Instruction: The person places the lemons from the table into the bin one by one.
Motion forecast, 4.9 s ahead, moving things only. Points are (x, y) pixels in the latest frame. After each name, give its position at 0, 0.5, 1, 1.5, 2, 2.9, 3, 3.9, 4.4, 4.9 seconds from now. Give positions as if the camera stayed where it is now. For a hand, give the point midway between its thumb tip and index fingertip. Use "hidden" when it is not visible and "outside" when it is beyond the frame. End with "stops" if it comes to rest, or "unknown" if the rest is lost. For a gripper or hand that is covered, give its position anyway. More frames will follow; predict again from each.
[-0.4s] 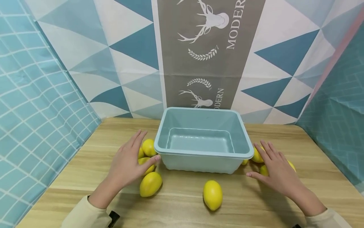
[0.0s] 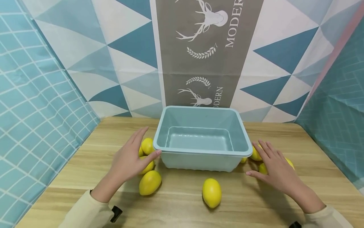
right hand: (248, 158) (249, 159) (250, 161) (250, 162) (249, 161) (249, 160) (249, 159) (255, 163) (257, 166) (260, 170)

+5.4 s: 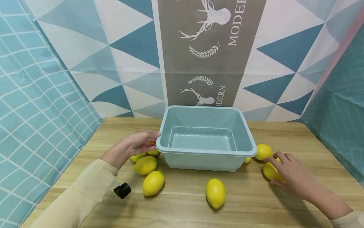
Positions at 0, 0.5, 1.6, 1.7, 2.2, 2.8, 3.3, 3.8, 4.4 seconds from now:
yellow lemon: (274, 172) (273, 172) (273, 179) (272, 179) (272, 177) (272, 176) (271, 177) (270, 179) (269, 180)
right hand: (267, 174) (266, 176) (265, 184) (264, 185) (264, 182) (265, 181) (264, 181) (265, 184) (262, 185)

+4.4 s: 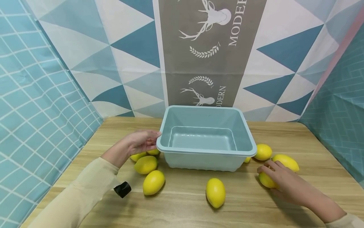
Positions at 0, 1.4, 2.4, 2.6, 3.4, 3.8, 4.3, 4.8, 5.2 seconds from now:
yellow lemon: (269, 179) (268, 179) (268, 180) (267, 180) (270, 177) (272, 175) (275, 173) (278, 171) (281, 168)
right hand: (261, 185) (261, 186) (261, 186) (261, 187) (265, 184) (266, 182) (269, 179) (272, 177) (275, 175)

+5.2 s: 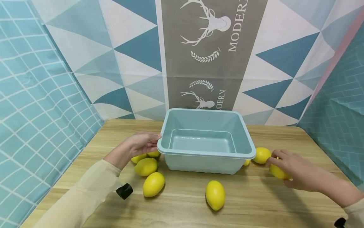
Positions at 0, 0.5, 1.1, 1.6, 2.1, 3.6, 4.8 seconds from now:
yellow lemon: (280, 170) (280, 167) (280, 158) (276, 146) (273, 139) (252, 124) (236, 113)
right hand: (274, 177) (274, 174) (273, 164) (271, 152) (267, 145) (246, 128) (232, 118)

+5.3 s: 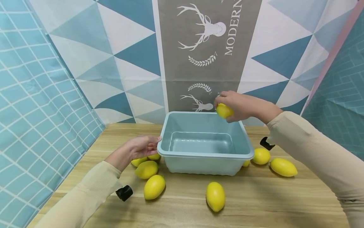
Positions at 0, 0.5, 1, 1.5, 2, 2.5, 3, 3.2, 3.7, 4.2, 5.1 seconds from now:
yellow lemon: (225, 111) (217, 113) (210, 115) (207, 117) (205, 124) (208, 129) (216, 134) (217, 135) (218, 143) stops
right hand: (220, 115) (212, 117) (204, 118) (202, 120) (199, 127) (203, 132) (209, 138) (210, 138) (212, 137) (211, 131) (218, 131)

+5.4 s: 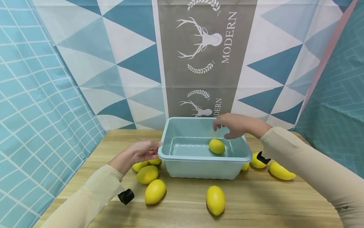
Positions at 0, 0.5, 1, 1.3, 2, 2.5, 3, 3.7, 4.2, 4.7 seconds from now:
right hand: (218, 136) (221, 136) (232, 131) (244, 134) (266, 144) (274, 157) (276, 168) (273, 173) (274, 179) (273, 181)

